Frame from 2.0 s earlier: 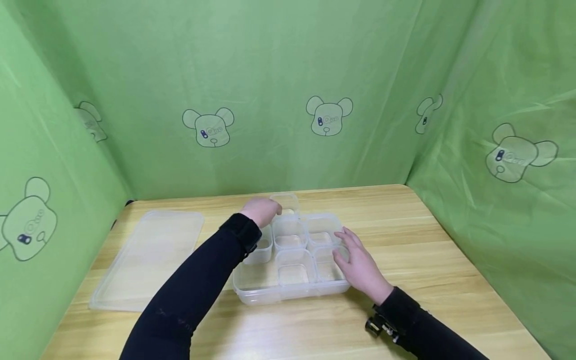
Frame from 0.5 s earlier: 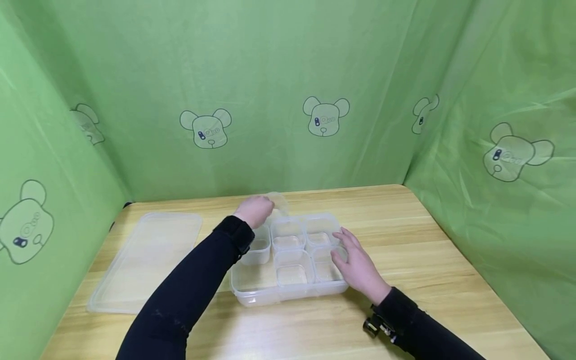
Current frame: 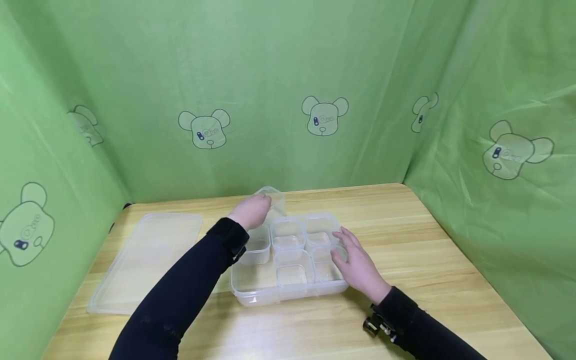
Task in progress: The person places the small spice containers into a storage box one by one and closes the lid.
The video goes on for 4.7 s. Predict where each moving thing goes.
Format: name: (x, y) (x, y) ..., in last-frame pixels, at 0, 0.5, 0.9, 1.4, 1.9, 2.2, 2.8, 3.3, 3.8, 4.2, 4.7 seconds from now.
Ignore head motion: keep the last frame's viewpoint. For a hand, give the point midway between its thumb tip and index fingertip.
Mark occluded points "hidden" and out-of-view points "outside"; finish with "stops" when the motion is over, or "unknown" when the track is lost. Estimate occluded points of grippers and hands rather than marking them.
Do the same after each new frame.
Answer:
small clear plastic spice container: (270, 204) (262, 200) (255, 198) (251, 201) (249, 209) (247, 218) (248, 242) (251, 262) (251, 270) (253, 272) (255, 274)
left hand: (282, 206) (274, 201) (270, 202) (266, 210) (260, 224) (258, 236) (258, 264) (254, 280) (249, 282) (247, 287) (251, 282)

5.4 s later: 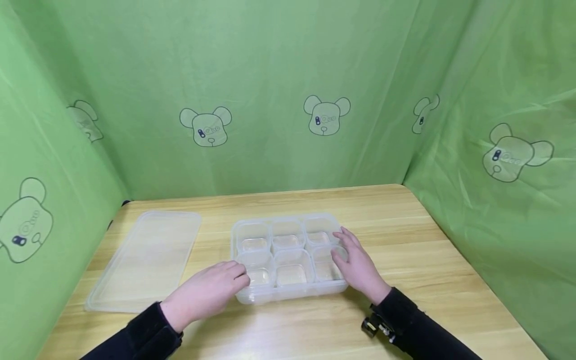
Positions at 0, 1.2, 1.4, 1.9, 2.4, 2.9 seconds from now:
left hand: (249, 282) (253, 277) (243, 265) (212, 248) (177, 243) (150, 245)

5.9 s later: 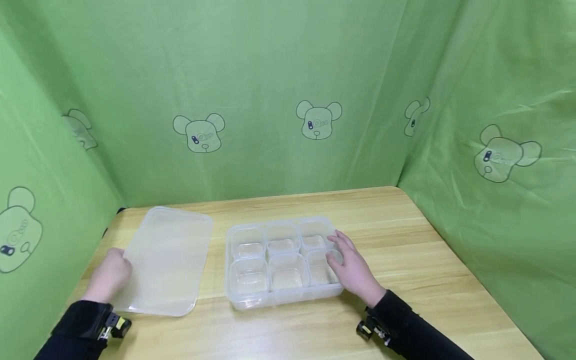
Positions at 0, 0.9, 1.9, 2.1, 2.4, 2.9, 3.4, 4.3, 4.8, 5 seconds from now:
translucent rectangular storage box lid: hidden (172, 249) (211, 218) (224, 215) (246, 209) (266, 227) (275, 242) (277, 254) (270, 260) (271, 260)

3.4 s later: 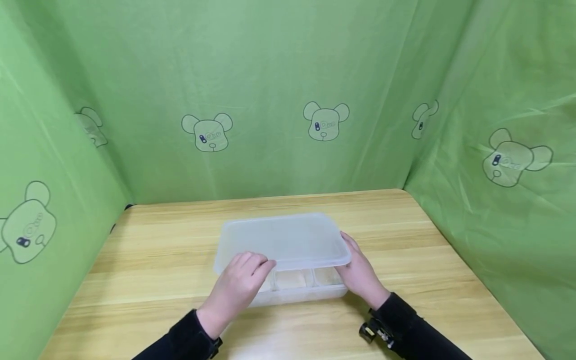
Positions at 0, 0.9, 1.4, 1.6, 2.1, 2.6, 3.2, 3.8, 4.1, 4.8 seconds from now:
translucent rectangular storage box lid: (281, 242) (282, 253) (276, 259) (276, 259) (278, 259) (278, 258) (279, 257) (278, 258) (278, 257) (283, 253)
left hand: (283, 263) (286, 285) (278, 291) (278, 295) (268, 285) (254, 272) (235, 259) (230, 260) (229, 260) (235, 258)

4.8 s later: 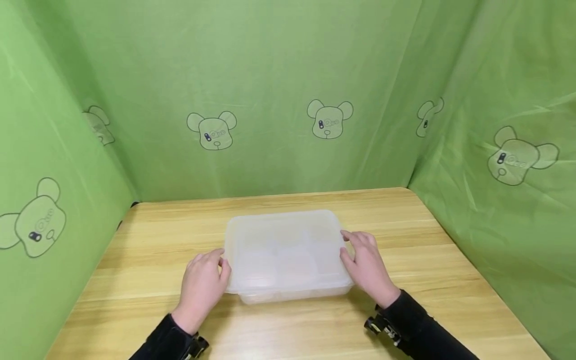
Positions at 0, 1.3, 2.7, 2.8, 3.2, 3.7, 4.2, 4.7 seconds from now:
left hand: (239, 255) (250, 256) stops

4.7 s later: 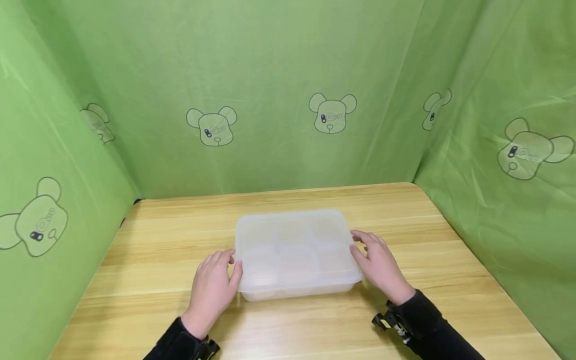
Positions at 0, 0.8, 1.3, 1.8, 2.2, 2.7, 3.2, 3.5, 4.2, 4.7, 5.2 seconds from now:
left hand: (252, 255) (253, 255) (252, 256) (253, 255) (253, 251) (253, 246) (253, 238) stops
right hand: (365, 237) (365, 238) (365, 238) (364, 238) (363, 234) (361, 228) (358, 222) (357, 220) (358, 231) (356, 225) (357, 225)

